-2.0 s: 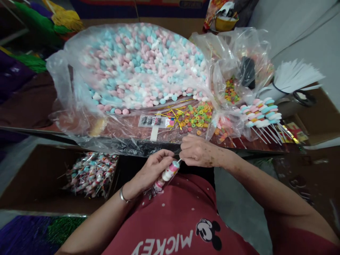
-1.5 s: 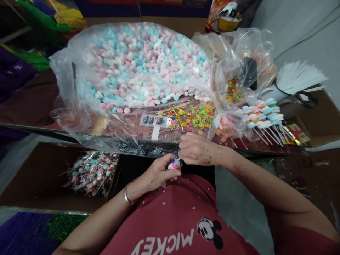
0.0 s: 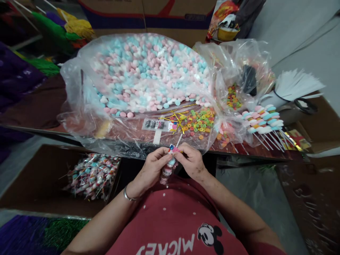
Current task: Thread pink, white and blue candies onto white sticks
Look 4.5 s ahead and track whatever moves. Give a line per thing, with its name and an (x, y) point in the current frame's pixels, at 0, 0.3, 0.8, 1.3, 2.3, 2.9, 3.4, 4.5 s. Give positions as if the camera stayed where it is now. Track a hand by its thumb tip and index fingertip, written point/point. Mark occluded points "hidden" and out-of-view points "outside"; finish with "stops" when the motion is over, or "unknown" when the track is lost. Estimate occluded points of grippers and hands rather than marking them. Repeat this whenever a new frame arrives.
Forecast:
wrapped candy skewer: (169, 165) (165, 174) (165, 172) (163, 177) (157, 158) (165, 156) (162, 159) (159, 134)
gold twist tie: hidden hidden hidden hidden hidden (170, 141) (167, 145) (157, 151)
left hand: (173, 153)/(172, 155) (176, 160)/(173, 164) (178, 160)/(175, 168) (179, 167)/(174, 177) (162, 146)/(160, 151) (171, 144)/(168, 144) (172, 148)/(170, 150) (122, 122)/(151, 125)
right hand: (173, 153)/(175, 158) (174, 162)/(169, 155) (183, 153)/(176, 153) (178, 165)/(180, 170) (179, 121)/(178, 123) (171, 142)/(172, 149) (170, 152)/(170, 151) (166, 144)/(162, 151)

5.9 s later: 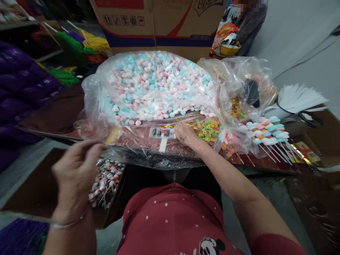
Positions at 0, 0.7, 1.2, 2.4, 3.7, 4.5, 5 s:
clear printed candy wrapper: (163, 132) (163, 132) (176, 134) (198, 150) (203, 165) (186, 163) (185, 162)
right hand: (176, 131)/(175, 134) (191, 132)/(190, 137) (189, 131)/(188, 133) (200, 146)/(201, 155) (278, 154)/(273, 157) (245, 158)/(238, 154) (242, 161)/(236, 158)

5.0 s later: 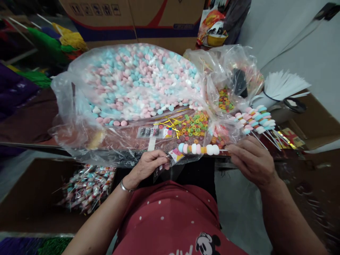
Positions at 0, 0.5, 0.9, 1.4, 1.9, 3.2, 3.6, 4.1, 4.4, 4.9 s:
pastel candy skewer: (199, 149) (194, 161) (191, 158) (188, 165) (183, 166) (170, 180) (169, 173) (166, 173) (165, 169) (168, 177)
clear printed candy wrapper: (169, 160) (168, 168) (166, 170) (166, 172) (167, 178) (161, 189) (160, 184) (159, 179) (156, 175) (167, 178)
left hand: (168, 159)/(167, 165) (171, 164)/(166, 172) (170, 166)/(165, 173) (168, 167)/(164, 173) (175, 179)/(172, 178) (169, 203)/(169, 184) (166, 196)/(165, 187) (169, 190)/(164, 182) (166, 182)/(162, 175) (177, 186)/(172, 177)
right hand: (229, 153)/(223, 150) (225, 153)/(219, 156) (219, 149)/(215, 154) (213, 153)/(209, 157) (208, 154)/(206, 160) (187, 162)/(191, 168) (184, 156)/(188, 162) (183, 163)/(184, 165) (183, 159)/(186, 162) (173, 167)/(179, 171)

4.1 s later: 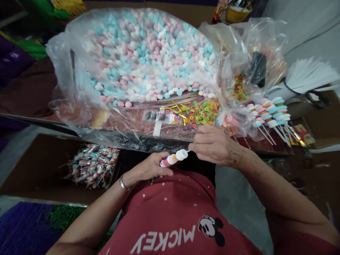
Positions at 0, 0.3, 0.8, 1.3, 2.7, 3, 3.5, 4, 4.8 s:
pastel candy skewer: (173, 159) (172, 155) (174, 162) (167, 166) (170, 153) (169, 154) (165, 163) (164, 163) (161, 171)
clear printed candy wrapper: (164, 164) (161, 159) (173, 164) (166, 167) (169, 157) (168, 158) (163, 166) (163, 165) (160, 173)
left hand: (174, 174)/(169, 167) (172, 166)/(167, 160) (182, 171)/(177, 163) (181, 151)/(179, 154) (171, 140)/(170, 145) (173, 141)/(171, 147) (175, 147)/(176, 157) (179, 146)/(176, 155) (180, 156)/(174, 162)
right hand: (193, 149)/(193, 152) (193, 146)/(195, 149) (180, 153)/(186, 158) (178, 148)/(180, 153) (173, 145)/(173, 141) (174, 144)/(173, 143) (176, 147)/(174, 151) (189, 137)/(181, 124) (180, 157)/(172, 154)

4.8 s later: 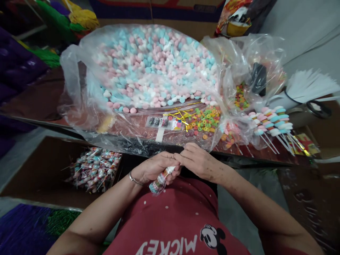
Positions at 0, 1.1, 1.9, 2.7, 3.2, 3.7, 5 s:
pastel candy skewer: (163, 177) (162, 155) (172, 157) (170, 156) (172, 157) (166, 171) (162, 128)
clear printed candy wrapper: (161, 179) (161, 160) (170, 161) (169, 161) (170, 161) (163, 173) (162, 124)
gold twist tie: hidden hidden (180, 140) (175, 139) (174, 140) hidden (163, 143)
left hand: (182, 162)/(176, 169) (170, 144)/(167, 149) (180, 142)/(177, 146) (177, 140)/(173, 143) (180, 142)/(175, 146) (182, 166)/(182, 165) (156, 132)/(168, 141)
right hand: (182, 163)/(174, 161) (186, 115)/(182, 115) (185, 137)/(185, 144) (182, 142)/(181, 148) (181, 144)/(180, 149) (179, 164)/(178, 162) (168, 141)/(168, 146)

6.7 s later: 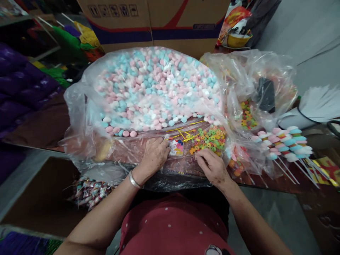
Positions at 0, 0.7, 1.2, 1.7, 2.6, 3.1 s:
clear printed candy wrapper: (173, 147) (181, 149) (192, 158) (193, 161) (194, 165) (186, 162)
left hand: (168, 148)/(166, 150) (182, 152)/(179, 157) (195, 161)/(193, 162) (193, 156)/(191, 163) (197, 164)/(190, 170) (192, 160)/(185, 165)
right hand: (198, 157)/(195, 160) (192, 150)/(191, 147) (203, 156)/(199, 159) (207, 154)/(206, 164) (205, 163)/(204, 167) (312, 165)/(306, 165)

